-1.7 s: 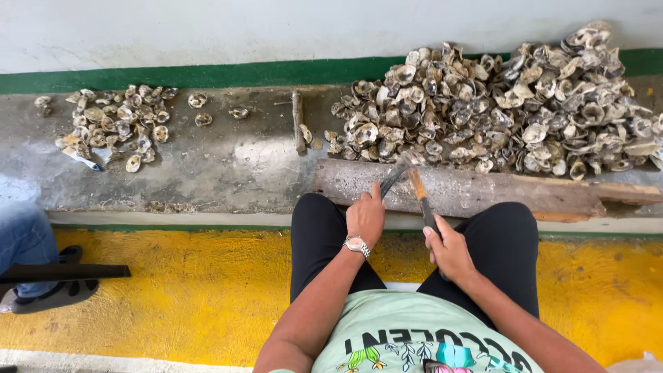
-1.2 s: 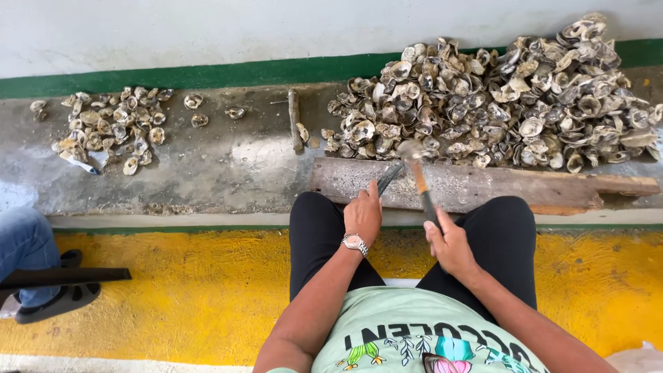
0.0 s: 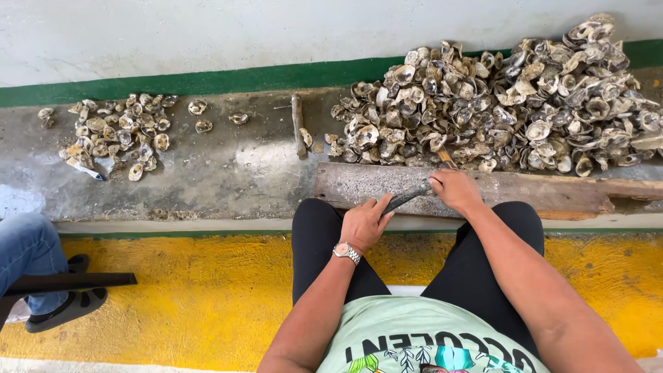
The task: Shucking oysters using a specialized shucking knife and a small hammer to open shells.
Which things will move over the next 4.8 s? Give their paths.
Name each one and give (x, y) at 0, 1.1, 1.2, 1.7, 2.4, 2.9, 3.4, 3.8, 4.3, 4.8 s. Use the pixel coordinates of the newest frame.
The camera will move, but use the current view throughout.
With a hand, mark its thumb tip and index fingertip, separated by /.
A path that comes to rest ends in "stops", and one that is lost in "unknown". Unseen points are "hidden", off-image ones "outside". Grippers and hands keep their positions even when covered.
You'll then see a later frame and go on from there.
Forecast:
dark gray shucking knife: (404, 197) (374, 182) (373, 185) (376, 193) (375, 187) (375, 186) (372, 183) stops
gray oyster shell: (428, 184) (419, 176) (419, 177) (255, 93) hidden hidden hidden hidden hidden hidden
white oyster shell: hidden hidden hidden hidden (437, 141) (439, 145) (440, 141) (417, 168) (440, 152) hidden
left hand: (391, 213)/(390, 194) (374, 199)/(363, 187) (373, 203)/(363, 193) (378, 206)/(374, 214) (378, 201)/(371, 204) (378, 202)/(371, 203) (376, 198)/(368, 197) stops
right hand: (430, 177)/(432, 178) (431, 177)/(429, 171) (431, 174)/(431, 169) (304, 94)/(294, 96) (465, 141)/(460, 140) (437, 147)/(448, 140) (446, 145)/(449, 141) (423, 173)/(419, 167) (444, 158)/(444, 151) (445, 149)/(440, 151)

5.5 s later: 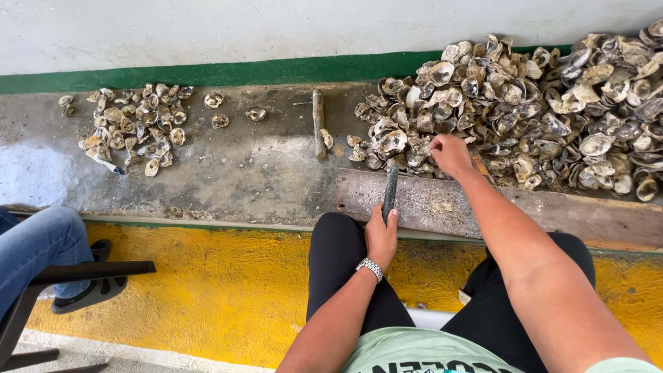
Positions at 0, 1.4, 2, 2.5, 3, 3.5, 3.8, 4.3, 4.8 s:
small hammer with orange and black handle: (484, 172) (484, 172) (490, 175) (474, 241) (464, 244) (460, 243) stops
dark gray shucking knife: (391, 192) (389, 190) (409, 209) (410, 209) stops
small dark oyster shell: (433, 146) (423, 185) (426, 195) stops
left hand: (395, 210)/(386, 206) (394, 212)/(382, 200) (406, 227)/(394, 212) stops
right hand: (431, 150)/(431, 145) (424, 186)/(429, 181) (481, 203)/(482, 197) (467, 264)/(468, 256) (460, 272)/(463, 262) (457, 273)/(461, 262) (455, 273)/(459, 264) stops

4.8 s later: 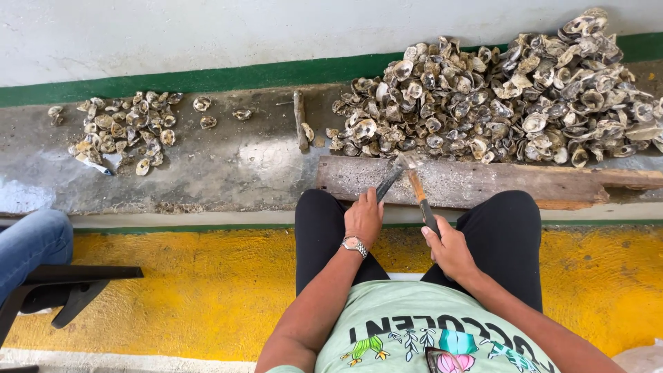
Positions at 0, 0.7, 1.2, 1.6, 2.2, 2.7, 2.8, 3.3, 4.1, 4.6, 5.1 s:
small hammer with orange and black handle: (423, 202) (427, 174) (445, 158) stops
dark gray shucking knife: (386, 184) (381, 180) (390, 185) (407, 195) (396, 183) (377, 172) (375, 175) (373, 184) stops
small dark oyster shell: (397, 167) (397, 167) (404, 169) (427, 180) (423, 179) (422, 179) (422, 180) (311, 110) hidden hidden hidden
left hand: (382, 203)/(372, 190) (378, 200)/(369, 191) (385, 202)/(376, 189) (395, 210)/(391, 193) (388, 199)/(380, 184) (375, 190)/(366, 182) (375, 191)/(365, 190) (377, 198)/(369, 206) (373, 195)/(366, 202) (375, 192)/(368, 196) (375, 193)/(367, 195)
right hand: (423, 229)/(425, 223) (429, 202)/(437, 195) (451, 177)/(459, 162) (431, 174)/(422, 166) (426, 177)/(426, 172) (428, 177)/(427, 172) (427, 178)/(425, 172) (325, 104)/(323, 98) (437, 140)/(433, 140) (430, 144)/(427, 143) (436, 139)/(431, 126)

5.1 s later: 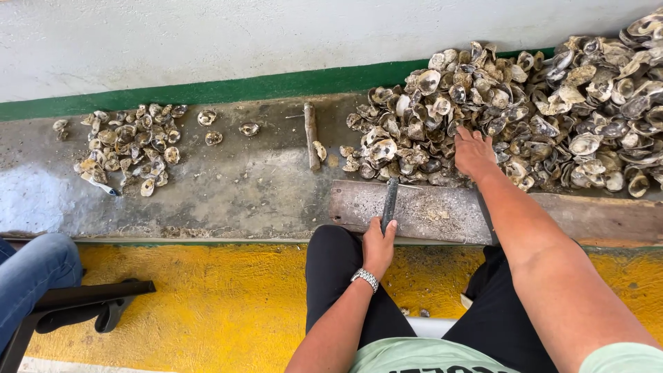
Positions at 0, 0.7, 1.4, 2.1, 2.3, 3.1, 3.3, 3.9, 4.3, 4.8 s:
small hammer with orange and black handle: (484, 207) (484, 207) (484, 207) (484, 207) (488, 216) (466, 294) (451, 301) (442, 315) (434, 311) (429, 315)
dark gray shucking knife: (390, 204) (392, 204) (387, 202) (395, 210) (398, 214) stops
brown-gray oyster shell: hidden (471, 121) (463, 133) (418, 197) stops
left hand: (394, 221)/(385, 221) (396, 221)/(388, 223) (392, 219)/(384, 218) (394, 231)/(383, 214) (394, 236)/(383, 216) stops
right hand: (465, 154)/(459, 138) (460, 133)/(466, 125) (477, 126)/(470, 131) (453, 205)/(458, 192) (482, 212)/(497, 199) (455, 270)/(457, 270) (449, 276)/(458, 268) (450, 288)/(458, 280) stops

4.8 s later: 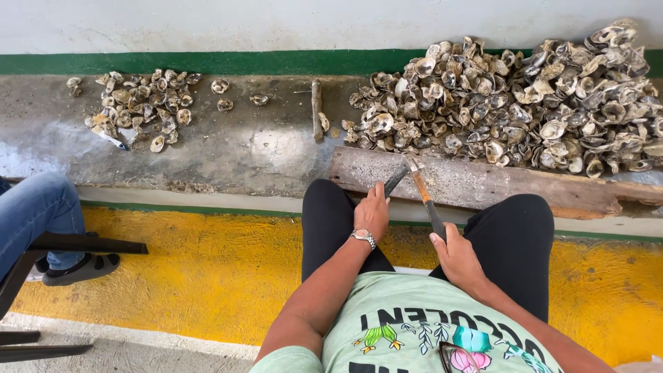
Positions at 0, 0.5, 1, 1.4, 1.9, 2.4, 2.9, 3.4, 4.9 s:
small hammer with orange and black handle: (428, 202) (430, 202) (428, 201) (430, 200) (431, 203) (432, 201) (435, 202) (428, 200) (465, 163)
dark gray shucking knife: (394, 181) (395, 182) (394, 182) (395, 181) (397, 182) (397, 182) (397, 182) (397, 182) (409, 181)
brown-gray oyster shell: (410, 169) (410, 169) (410, 169) (410, 169) (410, 169) (410, 169) (410, 169) (410, 169) (441, 169)
left hand: (388, 200)/(380, 188) (389, 201)/(381, 190) (389, 200)/(381, 190) (390, 201)/(382, 191) (390, 201)/(382, 193) (391, 200)/(382, 193) (391, 202)/(382, 192) (392, 201)/(384, 192) (402, 197)/(394, 183)
right hand: (433, 235)/(440, 231) (435, 234)/(442, 231) (434, 233)/(443, 228) (435, 232)/(442, 229) (436, 233)/(444, 232) (437, 233)/(446, 233) (439, 234)/(446, 228) (435, 231)/(442, 232) (444, 170)/(444, 162)

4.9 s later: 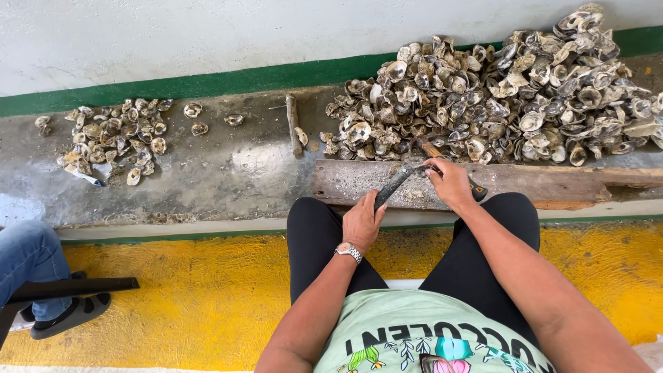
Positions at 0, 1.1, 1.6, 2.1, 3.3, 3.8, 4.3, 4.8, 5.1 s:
dark gray shucking knife: (391, 188) (390, 186) (357, 177) (374, 187) (371, 202) (375, 191) (360, 179) stops
brown-gray oyster shell: (423, 170) (420, 169) (427, 165) (425, 166) (211, 87) hidden hidden hidden hidden
left hand: (385, 204)/(376, 192) (386, 204)/(375, 192) (362, 195)/(351, 190) (373, 204)/(363, 198) (374, 208)/(363, 207) (374, 205)/(365, 209) (363, 194)/(356, 194) stops
right hand: (426, 172)/(425, 163) (424, 170)/(424, 162) (430, 165)/(426, 157) (432, 167)/(431, 160) (263, 85)/(266, 74) (391, 163)/(386, 165) (427, 178)/(420, 178) (409, 174)/(409, 164) (395, 216)/(395, 167)

